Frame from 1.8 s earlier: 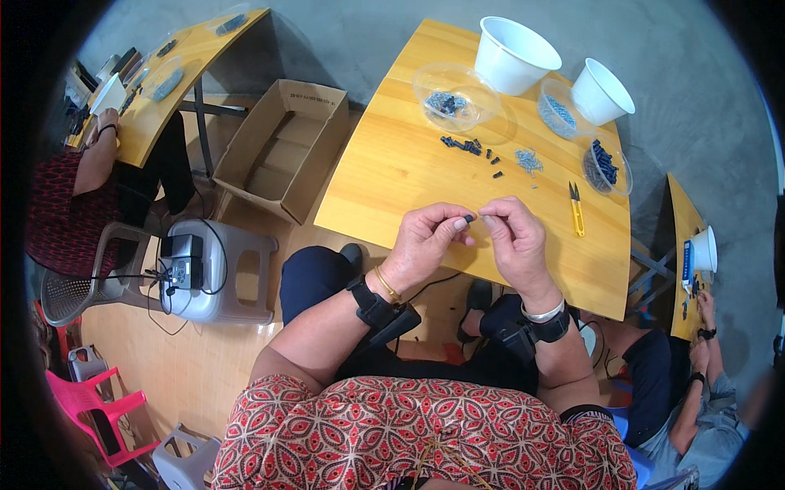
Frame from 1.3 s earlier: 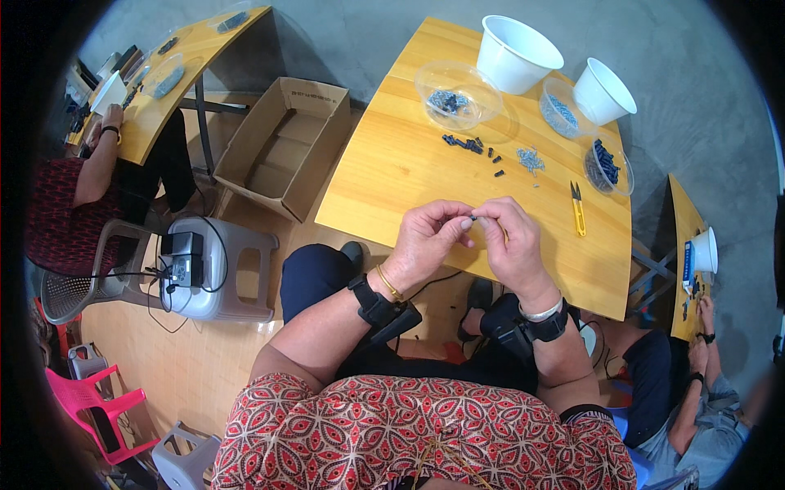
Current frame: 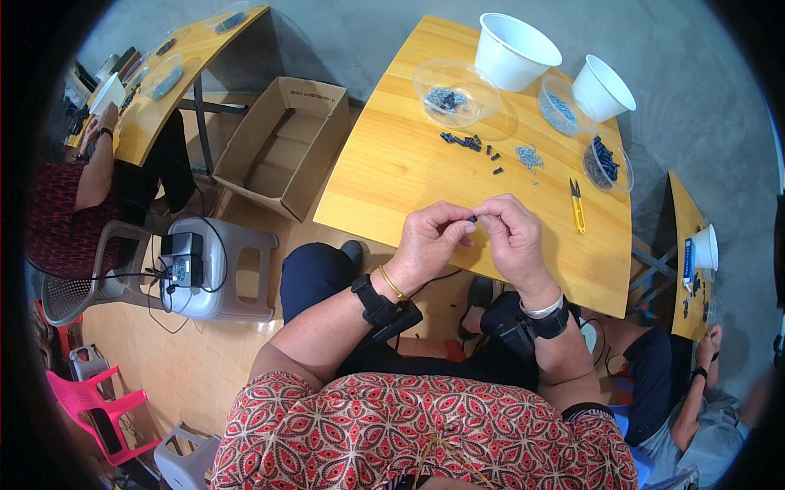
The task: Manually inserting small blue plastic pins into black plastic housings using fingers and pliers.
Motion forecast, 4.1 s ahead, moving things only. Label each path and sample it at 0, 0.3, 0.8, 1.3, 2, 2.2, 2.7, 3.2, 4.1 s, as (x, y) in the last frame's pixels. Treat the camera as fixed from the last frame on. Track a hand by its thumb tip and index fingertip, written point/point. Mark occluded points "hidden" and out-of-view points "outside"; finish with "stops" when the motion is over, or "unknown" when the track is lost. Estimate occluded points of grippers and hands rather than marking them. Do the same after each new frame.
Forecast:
small black plastic sleeve: (497, 170) (497, 170) (497, 170) (497, 170) (497, 189) (490, 208) (482, 216) (478, 219) (474, 221)
right hand: (485, 218)/(481, 215) (485, 225)/(478, 220) (490, 232)/(483, 200) (510, 208)/(507, 194) (499, 198)/(500, 194) (493, 218)/(494, 208) (485, 221)/(486, 217) (481, 224)/(485, 222) (476, 223)/(474, 223)

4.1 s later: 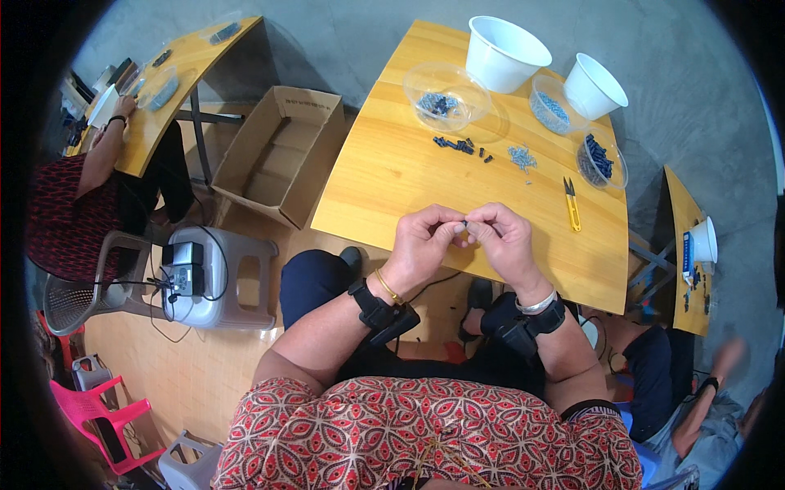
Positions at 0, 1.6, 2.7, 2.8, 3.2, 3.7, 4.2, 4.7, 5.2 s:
small black plastic sleeve: (467, 223) (475, 237) hidden hidden hidden (458, 211) (473, 219) (471, 216) (475, 223)
left hand: (458, 227)/(464, 225) (463, 241)/(465, 237) (463, 244)/(462, 246) (462, 244)/(461, 247) (459, 244)/(459, 247) (461, 224)/(458, 226) (459, 218)/(463, 223) (456, 220)/(457, 220) (464, 224)/(469, 226)
right hand: (470, 225)/(469, 225) (480, 243)/(479, 240) (477, 197)/(469, 191) (476, 200)/(469, 199) (470, 205)/(468, 211) (481, 217)/(482, 208) (478, 224)/(480, 219) (485, 222)/(484, 211) (481, 223)/(481, 224)

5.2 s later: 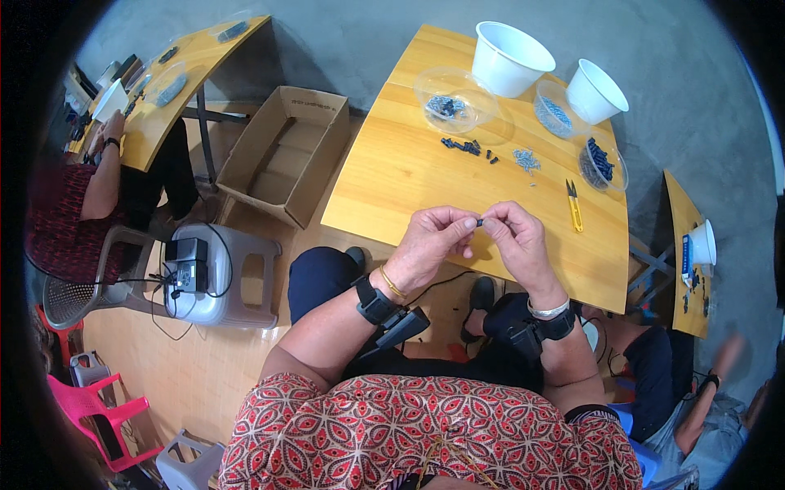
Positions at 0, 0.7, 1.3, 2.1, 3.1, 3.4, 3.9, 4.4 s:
black plastic housing: (478, 222) (483, 228) (519, 385) (528, 395) (522, 381) (520, 382) (518, 385) (512, 355)
small black plastic sleeve: (481, 222) (489, 226) (533, 380) (540, 392) (532, 377) (532, 379) (528, 384) (518, 355)
yellow-handled snips: (574, 207) (566, 210) (614, 376) (567, 456) (555, 441) (548, 439) (545, 431) (539, 411)
left hand: (469, 223)/(474, 226) (470, 230)/(486, 226) (498, 389)/(528, 376) (504, 402)/(533, 384) (503, 395)/(523, 369) (504, 394)/(522, 373) (499, 386)/(518, 389) (496, 359)/(502, 356)
right hand: (485, 223)/(485, 224) (559, 222)/(570, 216) (584, 363)/(589, 326) (549, 426)/(562, 406) (541, 423)/(554, 405) (535, 417)/(551, 403) (531, 420)/(551, 397) (539, 405)/(544, 394)

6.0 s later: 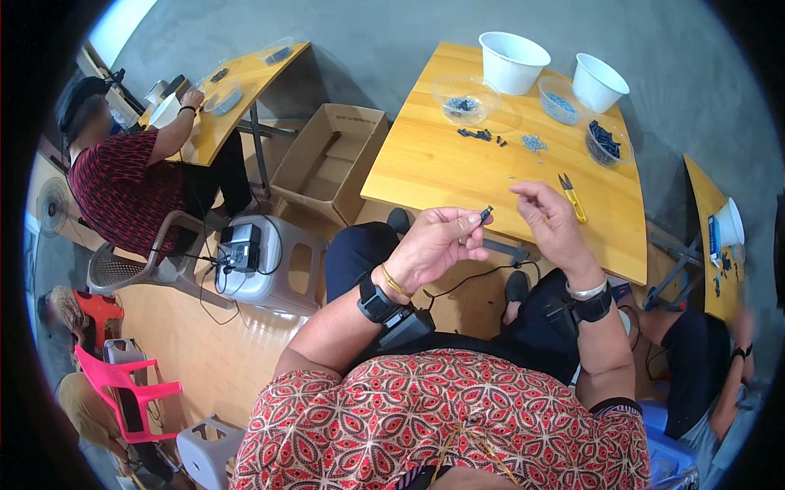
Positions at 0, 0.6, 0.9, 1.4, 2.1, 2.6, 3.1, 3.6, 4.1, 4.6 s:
black plastic housing: (482, 217) (489, 198) (499, 203) (500, 198) (500, 191) (555, 177) hidden hidden hidden hidden
small black plastic sleeve: (487, 212) (495, 202) (502, 204) (503, 198) (503, 191) (561, 179) hidden hidden hidden hidden
left hand: (474, 218)/(488, 224) (487, 205)/(493, 198) (493, 209)/(497, 204) (494, 218)/(494, 218) (499, 199)/(495, 202) (540, 183)/(541, 188) (475, 168)/(480, 169) (439, 153)/(446, 155) (449, 173)/(455, 173) (463, 165)/(468, 166)
right hand: (522, 206)/(518, 191) (500, 209)/(502, 205) (512, 208)/(511, 202) (510, 194)/(505, 189) (522, 187)/(522, 181) (559, 186)/(563, 181) (516, 196)/(516, 193) (496, 207)/(496, 202) (495, 201)/(495, 200) (489, 143)/(489, 139)

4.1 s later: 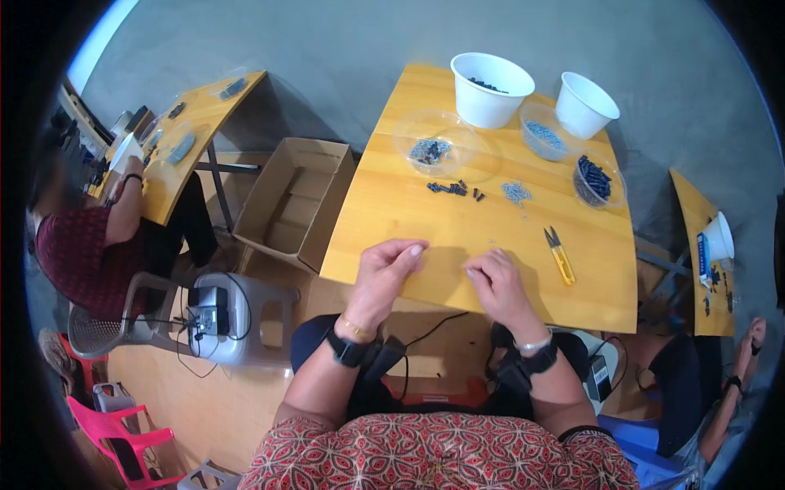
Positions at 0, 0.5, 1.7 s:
left hand: (417, 252)/(425, 248) (434, 235)/(440, 232) (445, 252)/(452, 250)
right hand: (471, 274)/(472, 273) (463, 201)/(463, 195) (522, 244)/(523, 240)

